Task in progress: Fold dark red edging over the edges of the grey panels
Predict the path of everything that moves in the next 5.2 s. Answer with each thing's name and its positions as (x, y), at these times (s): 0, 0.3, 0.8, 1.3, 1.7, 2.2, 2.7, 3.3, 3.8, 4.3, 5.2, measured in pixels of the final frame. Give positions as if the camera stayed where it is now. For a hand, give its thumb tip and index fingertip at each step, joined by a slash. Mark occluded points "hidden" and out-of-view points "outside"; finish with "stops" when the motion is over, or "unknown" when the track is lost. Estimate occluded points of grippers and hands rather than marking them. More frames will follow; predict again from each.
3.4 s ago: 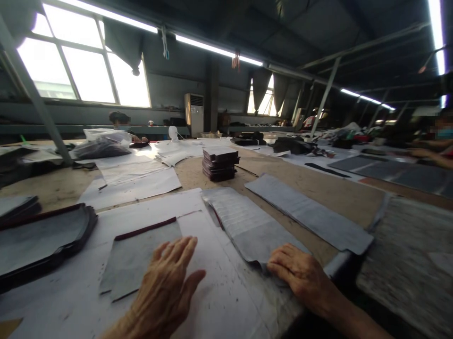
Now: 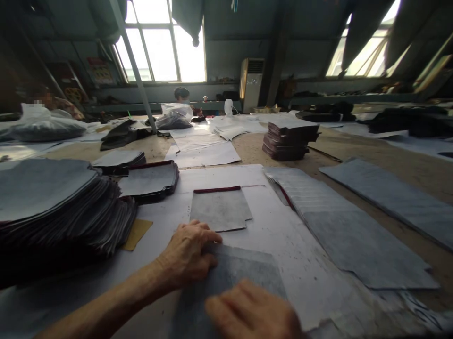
grey notched panel with dark red edging: (230, 287) (231, 295) (229, 296) (229, 297) (227, 299) (246, 304) (248, 303) (245, 300) (249, 305) (232, 295) (220, 286)
left hand: (210, 259)/(223, 243) (213, 249)/(228, 244) (213, 253)/(232, 255) (214, 259)/(234, 257) (203, 242)/(224, 239) (225, 264)/(246, 257) (261, 263)/(277, 260) (255, 280)/(280, 265) (246, 261)/(259, 246) (196, 245)/(214, 246) (199, 249)/(213, 246)
right hand: (217, 311)/(213, 308) (261, 258)/(249, 247) (262, 260)/(244, 259) (260, 263)/(239, 258) (255, 271)/(246, 273) (296, 276)/(271, 260) (316, 298)/(282, 275) (308, 282)/(288, 266) (307, 292)/(275, 267) unknown

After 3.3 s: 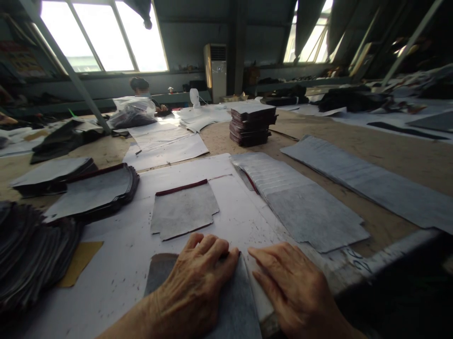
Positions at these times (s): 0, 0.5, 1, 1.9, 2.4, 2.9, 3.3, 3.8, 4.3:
grey notched panel with dark red edging: (209, 301) (213, 306) (194, 301) (177, 296) (172, 298) (168, 298) (169, 306) (180, 290) (191, 256)
left hand: (219, 276)/(244, 254) (208, 260)/(220, 240) (152, 257)/(173, 252) (156, 260)/(173, 252) (135, 286)/(159, 276) (134, 294)/(160, 277) (134, 297)/(158, 281) (138, 282)/(152, 249) (157, 250)/(162, 260)
right hand: (267, 265)/(249, 253) (268, 274)/(239, 256) unknown

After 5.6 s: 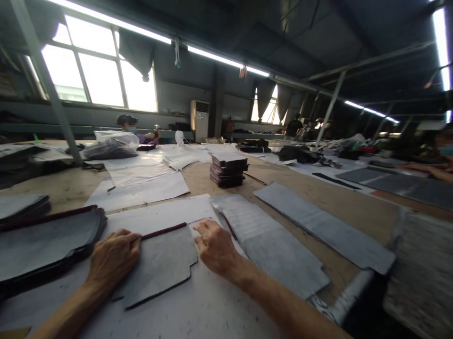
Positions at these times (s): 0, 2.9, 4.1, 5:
grey notched panel with dark red edging: (285, 258) outside outside outside

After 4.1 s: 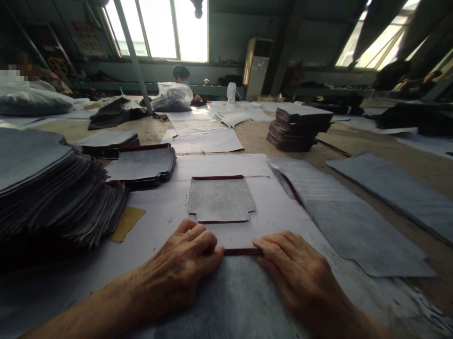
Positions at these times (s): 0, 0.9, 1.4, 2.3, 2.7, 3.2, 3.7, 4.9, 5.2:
grey notched panel with dark red edging: (230, 297) (228, 292) (232, 295) (234, 293) (225, 298) (207, 292) (201, 295) stops
left hand: (208, 258)/(228, 256) (202, 252)/(226, 252) (242, 256)/(254, 258) (236, 260)/(252, 251) (192, 255)/(216, 251) (195, 259)/(211, 256) (186, 262)/(199, 258) (167, 256)/(185, 255) (170, 257)/(186, 254)
right hand: (271, 254)/(255, 247) (288, 284)/(258, 269) (285, 283)/(259, 270) (286, 273)/(259, 254) (289, 258)/(267, 250) (232, 258)/(212, 255) (226, 259)/(212, 263) (211, 257)/(193, 251) (205, 264)/(190, 255)

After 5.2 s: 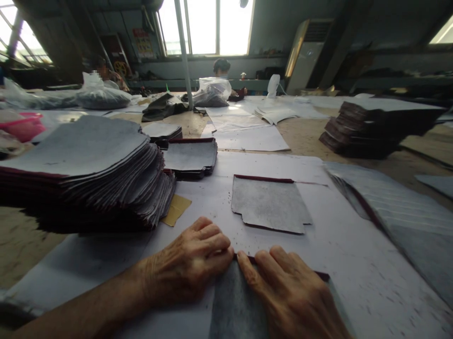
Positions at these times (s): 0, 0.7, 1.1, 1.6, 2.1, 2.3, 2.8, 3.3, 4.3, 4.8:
grey notched panel with dark red edging: (258, 306) (248, 304) (244, 292) (245, 298) (249, 303) (256, 308) (271, 300) (295, 273) (268, 206) (278, 206)
left hand: (222, 257)/(237, 257) (219, 291)/(236, 264) (222, 281)/(234, 264) (222, 281)/(234, 262) (221, 284)/(236, 263) (220, 280)/(240, 266) (232, 277)/(246, 257) (242, 237)/(238, 249) (242, 173)/(246, 172) (274, 202)/(272, 201)
right hand: (263, 275)/(239, 258) (270, 261)/(244, 245) (258, 260)/(233, 239) (257, 258)/(230, 242) (257, 256)/(227, 239) (279, 256)/(262, 250) (292, 272)/(286, 285) (336, 256)/(329, 269) (291, 181)/(297, 184) (339, 205)/(335, 206)

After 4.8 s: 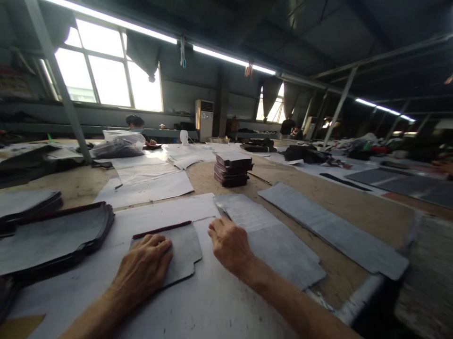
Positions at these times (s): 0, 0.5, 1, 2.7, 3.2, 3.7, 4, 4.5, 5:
grey notched panel with dark red edging: (285, 254) (277, 251) (274, 247) hidden hidden outside outside outside outside
left hand: (169, 251)/(171, 249) (167, 249)/(167, 247) (261, 295)/(267, 289) (264, 272)/(264, 258) (207, 259)/(210, 264) outside/(165, 310) outside/(161, 306) (145, 324)/(163, 312) (140, 337)/(164, 328)
right hand: (213, 232)/(211, 233) (282, 281)/(281, 277) (280, 262)/(285, 274) unknown

